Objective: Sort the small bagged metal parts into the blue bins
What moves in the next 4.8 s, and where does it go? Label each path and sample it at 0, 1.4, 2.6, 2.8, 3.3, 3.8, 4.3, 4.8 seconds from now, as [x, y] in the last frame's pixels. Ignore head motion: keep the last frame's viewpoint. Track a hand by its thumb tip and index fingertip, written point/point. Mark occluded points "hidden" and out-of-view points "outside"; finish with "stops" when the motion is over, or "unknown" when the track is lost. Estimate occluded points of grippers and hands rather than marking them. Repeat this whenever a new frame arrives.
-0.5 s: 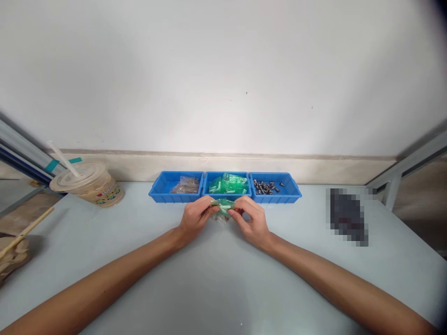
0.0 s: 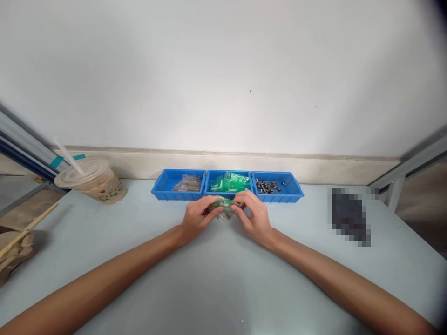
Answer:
left hand: [221, 207]/[221, 203] [214, 198]/[216, 197] [220, 207]/[223, 204] [218, 204]/[221, 202] [220, 204]/[225, 201] [222, 208]/[224, 199] [222, 207]/[225, 204] [218, 205]/[224, 202]
right hand: [234, 205]/[232, 207] [225, 209]/[222, 209] [234, 202]/[228, 211] [236, 202]/[228, 207] [235, 206]/[229, 205] [229, 210]/[225, 208] [230, 207]/[227, 215] [233, 208]/[226, 205]

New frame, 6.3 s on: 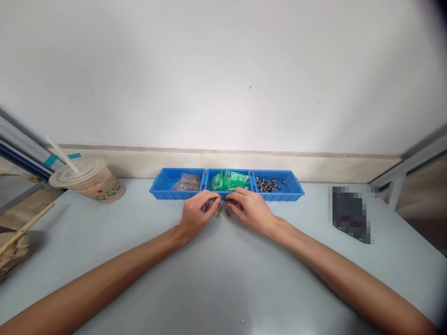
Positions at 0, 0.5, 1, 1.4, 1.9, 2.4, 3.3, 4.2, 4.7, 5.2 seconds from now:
small metal part in clear wrapper: hidden hidden hidden hidden [225, 213] [228, 204] [227, 205] [218, 202] [220, 206] [224, 208]
left hand: [218, 199]/[220, 201] [216, 197]/[218, 198] [217, 200]/[218, 201] [215, 197]/[217, 198] [215, 197]/[217, 198] [222, 203]/[226, 200] [222, 207]/[225, 204] [214, 204]/[218, 205] [217, 203]/[218, 213] [221, 205]/[221, 211]
right hand: [229, 205]/[225, 202] [220, 212]/[221, 211] [231, 210]/[226, 209] [209, 273]/[213, 254] [225, 216]/[223, 213] [231, 204]/[229, 213] [235, 205]/[232, 208] [234, 209]/[227, 204] [235, 210]/[226, 206] [228, 214]/[225, 209]

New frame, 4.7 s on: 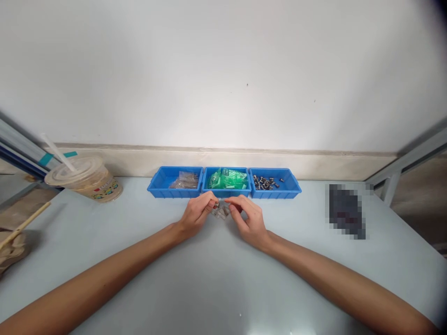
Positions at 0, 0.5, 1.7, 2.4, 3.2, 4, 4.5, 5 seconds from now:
left hand: [214, 201]/[216, 211] [218, 203]/[218, 209] [217, 204]/[221, 199] [218, 206]/[221, 197] [213, 195]/[215, 195] [215, 201]/[217, 199] [218, 203]/[218, 202] [219, 204]/[218, 205]
right hand: [232, 207]/[224, 204] [226, 211]/[223, 207] [232, 204]/[227, 211] [225, 210]/[221, 207] [254, 171]/[259, 185] [230, 202]/[230, 211] [229, 206]/[229, 214] [229, 206]/[228, 215]

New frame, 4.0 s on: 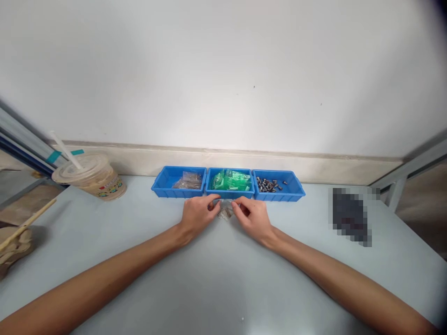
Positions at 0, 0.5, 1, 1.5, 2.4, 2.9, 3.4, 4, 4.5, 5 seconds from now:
left hand: [218, 202]/[220, 200] [221, 204]/[221, 203] [222, 205]/[221, 206] [224, 206]/[219, 206] [221, 204]/[223, 199] [222, 208]/[223, 201] [224, 208]/[229, 205] [224, 208]/[227, 205] [223, 208]/[226, 206] [222, 209]/[232, 200]
right hand: [234, 204]/[233, 212] [232, 207]/[232, 216] [232, 207]/[232, 216] [232, 207]/[232, 216] [235, 211]/[230, 207] [228, 216]/[224, 211] [233, 208]/[228, 205] [235, 207]/[228, 209] [238, 205]/[232, 207] [239, 204]/[232, 207]

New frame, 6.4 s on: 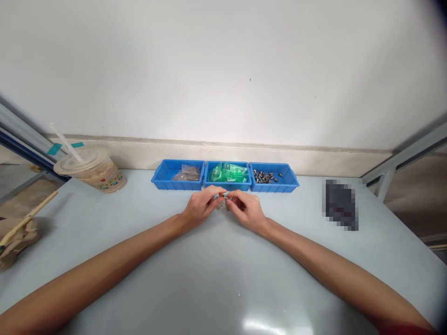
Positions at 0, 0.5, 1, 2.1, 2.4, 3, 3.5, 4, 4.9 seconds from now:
small metal part in clear wrapper: [226, 196] [226, 197] [226, 195] [226, 196] [225, 198] [238, 181] hidden hidden hidden
left hand: [222, 199]/[225, 193] [223, 199]/[227, 194] [218, 196]/[225, 192] [218, 196]/[223, 194] [220, 198]/[224, 195] [217, 195]/[220, 194] [215, 190]/[217, 188] [219, 191]/[222, 188] [225, 199]/[224, 199]
right hand: [229, 201]/[225, 199] [231, 198]/[226, 203] [233, 197]/[227, 202] [228, 201]/[224, 195] [228, 202]/[224, 196] [241, 182]/[237, 182] [239, 193]/[238, 191] [230, 195]/[229, 199] [231, 198]/[228, 199]

